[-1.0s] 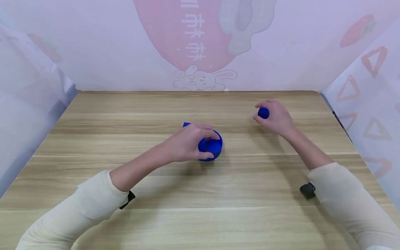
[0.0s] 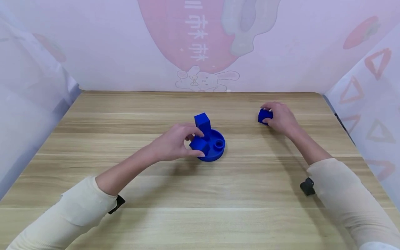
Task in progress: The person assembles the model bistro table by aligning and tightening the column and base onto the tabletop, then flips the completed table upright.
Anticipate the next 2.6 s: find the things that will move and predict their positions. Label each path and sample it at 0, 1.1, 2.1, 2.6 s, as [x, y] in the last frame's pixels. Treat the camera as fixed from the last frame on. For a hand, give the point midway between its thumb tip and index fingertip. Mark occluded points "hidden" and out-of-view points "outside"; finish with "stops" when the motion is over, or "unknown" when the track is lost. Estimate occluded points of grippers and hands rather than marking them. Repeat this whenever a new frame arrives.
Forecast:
blue square table leg: [265, 117] [225, 127] [222, 136] [220, 139]
left hand: [196, 147] [191, 139] stops
right hand: [255, 114] [222, 124] [213, 135] [211, 142]

